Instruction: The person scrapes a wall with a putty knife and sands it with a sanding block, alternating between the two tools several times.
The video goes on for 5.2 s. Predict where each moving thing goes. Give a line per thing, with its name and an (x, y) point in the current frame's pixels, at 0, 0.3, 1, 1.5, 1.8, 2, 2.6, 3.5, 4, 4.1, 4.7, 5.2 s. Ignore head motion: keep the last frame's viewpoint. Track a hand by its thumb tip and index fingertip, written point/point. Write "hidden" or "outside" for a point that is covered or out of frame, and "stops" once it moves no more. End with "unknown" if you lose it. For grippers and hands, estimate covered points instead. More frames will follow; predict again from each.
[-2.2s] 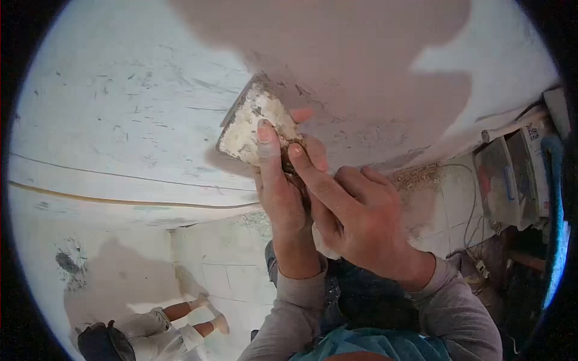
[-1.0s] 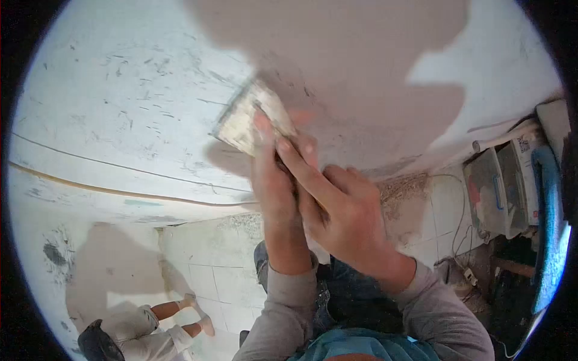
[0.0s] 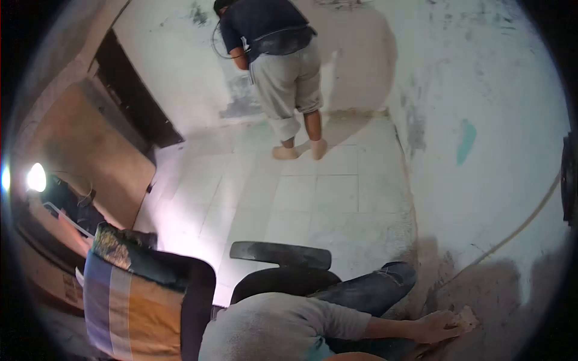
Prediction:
plaster-stained putty knife with wooden handle: (461, 324) (470, 308) (424, 243) (431, 265) (450, 296) (456, 309) (468, 314) (515, 321) (517, 321) (514, 324) (521, 321) hidden
reddish-brown sandpaper block: hidden hidden hidden hidden (422, 279) (420, 292) (431, 320) (491, 339) (495, 341) (493, 343) (495, 341) (500, 342)
left hand: (461, 331)/(445, 330) (464, 316)/(459, 310) (433, 222)/(430, 233) (434, 237)/(445, 246) (431, 255)/(439, 254) (430, 259)/(428, 272) (431, 317)/(439, 313) (522, 314)/(517, 322) (525, 315)/(515, 327) (524, 316)/(515, 328) (529, 314)/(517, 332) unknown
right hand: (438, 351)/(463, 349) (417, 348)/(444, 351) (411, 260)/(414, 262) (403, 274)/(422, 271) (420, 294)/(435, 297) (423, 306)/(440, 311) (445, 337)/(467, 327) (480, 343)/(505, 338) (478, 341)/(507, 337) (477, 343)/(507, 339) (482, 343)/(509, 334) (489, 341)/(515, 334)

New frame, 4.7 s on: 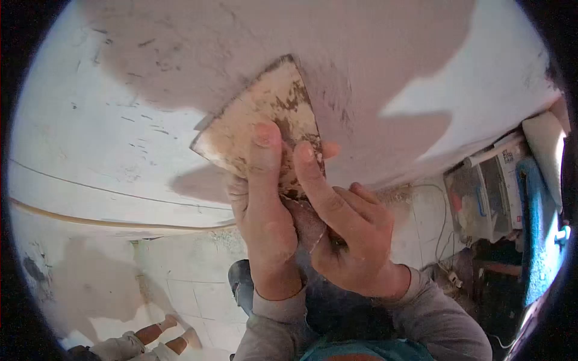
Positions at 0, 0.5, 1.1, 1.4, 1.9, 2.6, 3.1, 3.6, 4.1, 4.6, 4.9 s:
plaster-stained putty knife with wooden handle: (275, 140) (272, 130) (275, 133) (282, 153) (286, 137) (298, 154) (285, 143) (305, 222) (285, 336) (267, 337) (219, 346)
reddish-brown sandpaper block: (305, 224) (304, 227) (306, 224) (307, 238) (321, 223) (331, 230) (324, 222) hidden hidden hidden hidden
left hand: (252, 135)/(301, 139) (240, 123)/(292, 121) (250, 127)/(296, 124) (261, 130)/(306, 132) (284, 131)/(322, 138) (274, 135)/(312, 138) (267, 129)/(313, 128) (311, 230)/(306, 210) (279, 341)/(294, 329) outside/(283, 359) (209, 351)/(220, 337)
right hand: (319, 214)/(304, 160) (313, 209)/(300, 153) (320, 214)/(300, 147) (325, 216)/(305, 151) (328, 208)/(314, 147) (332, 214)/(314, 160) (323, 216)/(316, 144) (322, 279)/(315, 246) (300, 350)/(283, 328) (267, 316)/(271, 299) (246, 355)/(239, 339)

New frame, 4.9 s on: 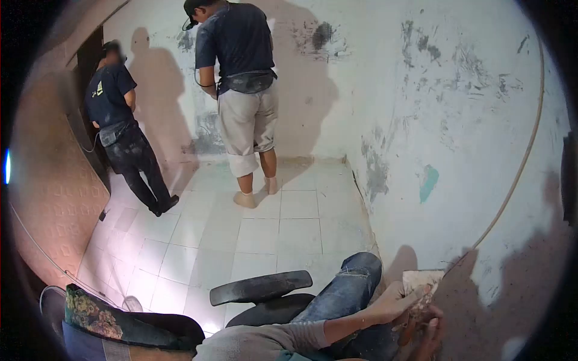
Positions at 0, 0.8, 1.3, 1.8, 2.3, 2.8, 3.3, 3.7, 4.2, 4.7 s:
plaster-stained putty knife with wooden handle: (421, 296) (442, 307) (449, 310) (500, 320) (508, 321) (508, 324) (511, 319) stops
reddish-brown sandpaper block: hidden hidden hidden (485, 330) (496, 332) (496, 336) (499, 331) (497, 333) (499, 328) (495, 332)
left hand: (425, 291)/(426, 296) (447, 291)/(452, 286) (454, 296)/(457, 293) (504, 315)/(499, 319) (518, 310)/(513, 317) (518, 311)/(517, 314) (519, 310)/(517, 315) (520, 307)/(514, 318) (523, 304)/(517, 315) (523, 304)/(519, 312)
right hand: (434, 318)/(430, 311) (430, 318)/(439, 305) (442, 333)/(456, 318) (480, 338)/(502, 332) (490, 336)/(510, 333) (491, 337)/(511, 333) (492, 335)/(511, 330) (494, 337)/(513, 330) stops

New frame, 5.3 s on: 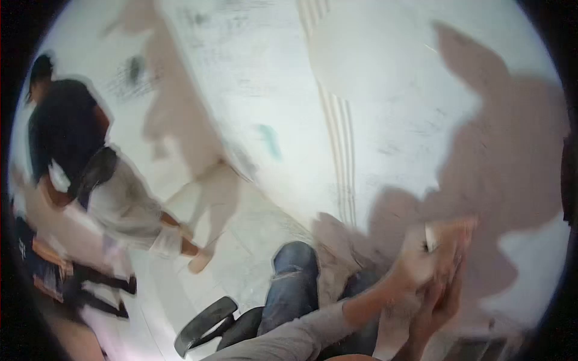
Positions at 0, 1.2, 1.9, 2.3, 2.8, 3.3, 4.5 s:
plaster-stained putty knife with wooden handle: (444, 251) (333, 305) (405, 274) (393, 258) (380, 264) (407, 261) (466, 227)
reddish-brown sandpaper block: hidden (298, 320) (375, 300) (354, 286) (343, 283) (374, 279) hidden
left hand: (455, 235)/(461, 220) (307, 284)/(330, 271) (372, 282)/(382, 289) (359, 301)/(363, 290) (340, 294)/(347, 280) (370, 281)/(371, 276) (474, 215)/(478, 214)
right hand: (438, 278)/(455, 258) (337, 320)/(346, 305) (381, 305)/(391, 307) (373, 292)/(388, 298) (360, 291)/(370, 293) (383, 290)/(391, 283) (442, 268)/(464, 245)

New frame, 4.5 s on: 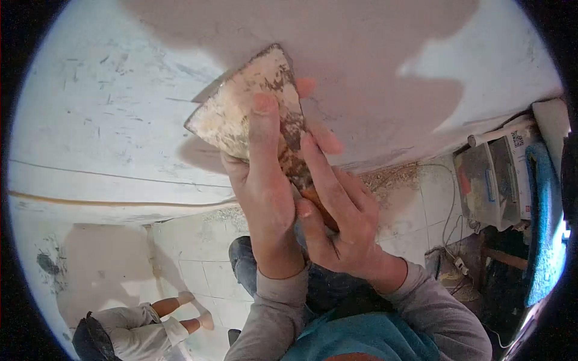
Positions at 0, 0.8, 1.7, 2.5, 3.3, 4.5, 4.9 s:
plaster-stained putty knife with wooden handle: (267, 125) (256, 120) (248, 116) (209, 109) (201, 113) (184, 125) (157, 111)
left hand: (248, 102)/(272, 82) (238, 91)/(263, 75) (229, 87)/(282, 77) (199, 92)/(249, 72) (173, 88)/(244, 70) (161, 87)/(226, 72) (138, 88)/(194, 72)
right hand: (301, 203)/(302, 144) (304, 193)/(293, 139) (292, 195)/(286, 136) (269, 190)/(247, 134) (265, 191)/(240, 133) (237, 190)/(205, 128) (221, 189)/(186, 124)

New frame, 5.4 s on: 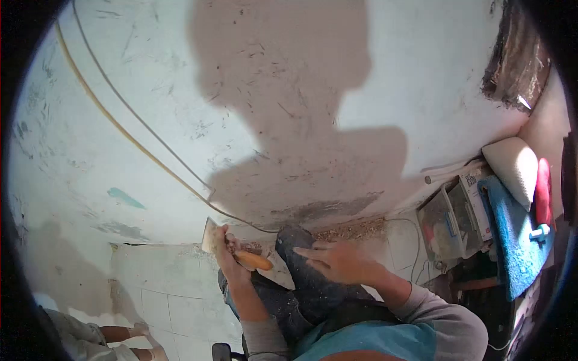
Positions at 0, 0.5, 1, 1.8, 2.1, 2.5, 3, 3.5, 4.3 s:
plaster-stained putty knife with wooden handle: (226, 245) (237, 261) (224, 271) (220, 256) (250, 198) (283, 143) (277, 135) (281, 139) (272, 167)
left hand: (221, 229)/(229, 226) (225, 249)/(229, 249) (213, 259)/(217, 259) (214, 240)/(230, 236) (249, 181)/(267, 182) (286, 129)/(304, 137) (280, 123)/(302, 135) (278, 122)/(301, 133) (285, 154)/(291, 156)
right hand: (311, 265)/(296, 245) (310, 208)/(306, 166) (247, 175)/(234, 140) (257, 276)/(249, 240) (274, 249)/(282, 204) (299, 192)/(309, 154) (296, 186)/(299, 149) (298, 184)/(299, 147) (292, 206)/(299, 166)

